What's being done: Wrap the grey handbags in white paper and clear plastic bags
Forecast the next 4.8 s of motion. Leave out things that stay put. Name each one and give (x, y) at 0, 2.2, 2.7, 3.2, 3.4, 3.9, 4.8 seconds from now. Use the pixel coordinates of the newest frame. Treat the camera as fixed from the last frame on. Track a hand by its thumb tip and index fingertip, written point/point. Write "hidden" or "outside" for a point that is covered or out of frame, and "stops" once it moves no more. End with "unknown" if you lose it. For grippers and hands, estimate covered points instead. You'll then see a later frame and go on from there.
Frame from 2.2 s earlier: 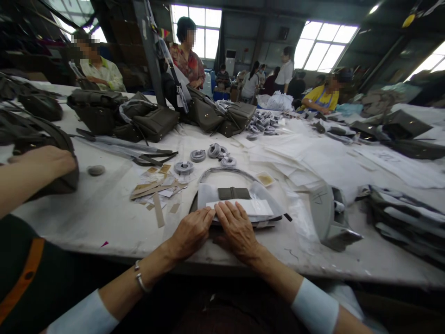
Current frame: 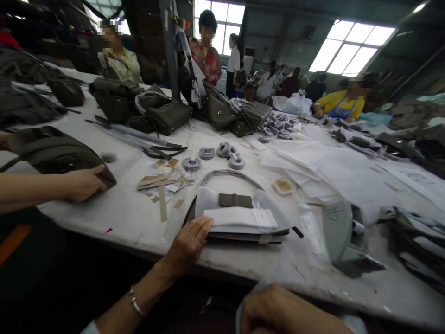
grey handbag wrapped in white paper: (235, 214) (229, 193) (239, 208) (241, 205) (240, 209) stops
clear plastic strip: (277, 269) (184, 223) (209, 226) (211, 228) (215, 233) (216, 243) (218, 239)
left hand: (202, 234)/(214, 220) (185, 222)/(186, 204) (195, 231)/(208, 210) (203, 226)/(213, 210) (206, 224)/(220, 214) (205, 229)/(223, 217) (204, 229)/(224, 216)

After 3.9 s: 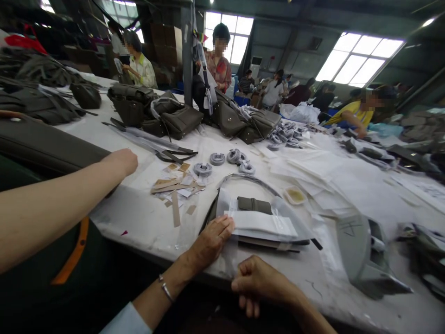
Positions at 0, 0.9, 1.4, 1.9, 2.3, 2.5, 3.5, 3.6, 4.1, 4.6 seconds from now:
clear plastic strip: (231, 252) (231, 247) (233, 247) (234, 250) (235, 258) (237, 260) (235, 268) (235, 268) (239, 246) (235, 224)
left hand: (219, 236)/(237, 226) (218, 237)/(239, 224) (221, 235)/(240, 225) (223, 235)/(240, 224) (226, 236)/(240, 225) (225, 234)/(238, 221) (234, 235)/(239, 235) (233, 235)/(238, 237) (231, 236)/(240, 236) (236, 231)/(236, 233)
right hand: (232, 288)/(239, 292) (232, 279)/(228, 268) (233, 271)/(229, 268) (245, 268)/(240, 279) (239, 285)/(239, 294) (241, 242)/(243, 246) (242, 260)/(236, 253) (242, 291)/(234, 274) (245, 249)/(240, 255) (240, 223)/(242, 228)

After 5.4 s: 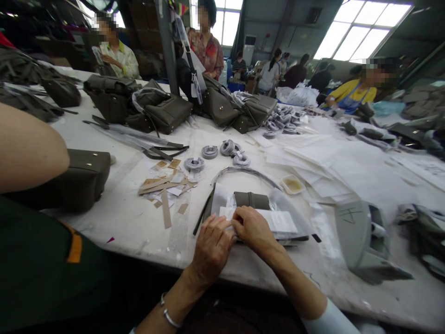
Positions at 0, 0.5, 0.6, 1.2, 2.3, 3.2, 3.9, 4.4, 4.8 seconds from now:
clear plastic strip: (232, 214) (231, 213) (231, 213) (229, 214) (231, 217) hidden (223, 218) (228, 218) (228, 218)
small piece of clear tape: hidden hidden hidden (388, 260) (281, 245) hidden (224, 219) hidden hidden
left hand: (231, 233)/(235, 231) (237, 242)/(238, 225) (236, 242)/(238, 225) (228, 236)/(237, 222) (232, 241)/(240, 225) (231, 239)/(239, 226) (231, 241)/(239, 224) (220, 235)/(226, 218) (189, 187)/(193, 185)
right hand: (236, 220)/(235, 225) (239, 217)/(237, 220) (241, 216)/(240, 220) (402, 255)/(390, 260) (289, 254)/(294, 261) unknown

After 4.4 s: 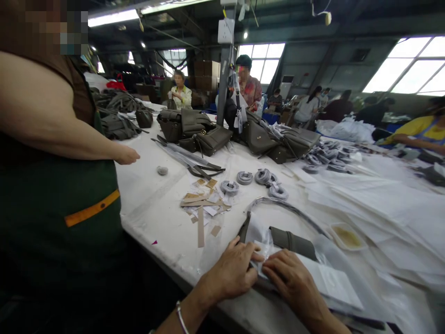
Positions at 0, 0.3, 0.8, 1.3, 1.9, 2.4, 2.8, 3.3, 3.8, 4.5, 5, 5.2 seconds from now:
brown hang tag with string: hidden hidden hidden hidden (235, 202) (237, 201) (245, 214) (265, 245) (288, 258) (250, 258) (256, 282) (270, 297)
left hand: (256, 273)/(264, 253) (226, 209)/(230, 208) (230, 204)/(226, 198) (221, 196)/(220, 200) (233, 204)/(231, 198) (229, 196)/(225, 196) (243, 201)/(239, 204) (262, 220)/(251, 222) (242, 224)/(236, 231) (274, 232)/(260, 240) (280, 258)/(284, 269) (283, 276)/(287, 289)
right hand: (265, 267)/(264, 272) (265, 267)/(264, 272) (265, 266)/(265, 271) (266, 265)/(266, 272) (267, 265)/(267, 273) (273, 260)/(269, 263) (276, 230)/(272, 230) (259, 230)/(259, 235) (289, 231)/(287, 240) (261, 250)/(257, 234) (281, 222)/(278, 233) (295, 223)/(284, 231)

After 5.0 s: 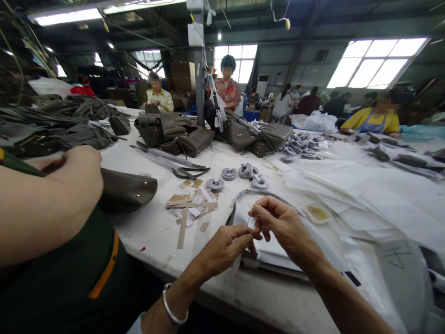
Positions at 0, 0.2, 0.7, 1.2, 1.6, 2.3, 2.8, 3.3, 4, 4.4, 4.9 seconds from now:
brown hang tag with string: (237, 262) (249, 271) (257, 216) (261, 214) (257, 208) (251, 201) (246, 196) (238, 188) (233, 195) (233, 193) (233, 190)
left hand: (256, 237)/(261, 247) (260, 252)/(265, 263) (236, 202)/(238, 202) (237, 202)/(240, 201) (231, 198)/(232, 201) (233, 195)/(233, 200) (233, 189)/(232, 197) (238, 192)/(235, 196) (230, 186)/(232, 192) (239, 194)/(242, 197) (232, 191)/(232, 194)
right hand: (253, 206)/(254, 217) (263, 204)/(258, 214) (251, 193)/(254, 197) (240, 203)/(242, 207) (238, 202)/(238, 204) (252, 203)/(248, 204) (248, 201)/(250, 204) (239, 188)/(241, 192) (234, 192)/(236, 200) (235, 197)/(234, 197) (236, 188)/(236, 194)

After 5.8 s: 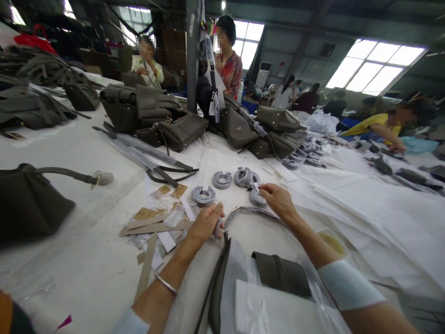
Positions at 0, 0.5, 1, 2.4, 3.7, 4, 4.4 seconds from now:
brown hang tag with string: (219, 225) (219, 235) hidden (210, 245) (210, 245) (210, 245) hidden
coiled wrapped strap: (259, 197) (263, 197) (252, 226) (248, 220) (256, 241) (256, 241) (253, 226)
long cardboard strip: hidden hidden hidden hidden (265, 263) (308, 240) (286, 217)
left hand: (223, 204)/(223, 217) (227, 217)/(228, 222) unknown
right hand: (259, 192)/(256, 190) (265, 196)/(265, 194) (258, 218)/(255, 206) (249, 215)/(244, 210) (235, 287)/(236, 275) (274, 239)/(271, 233) (268, 221)/(272, 221)

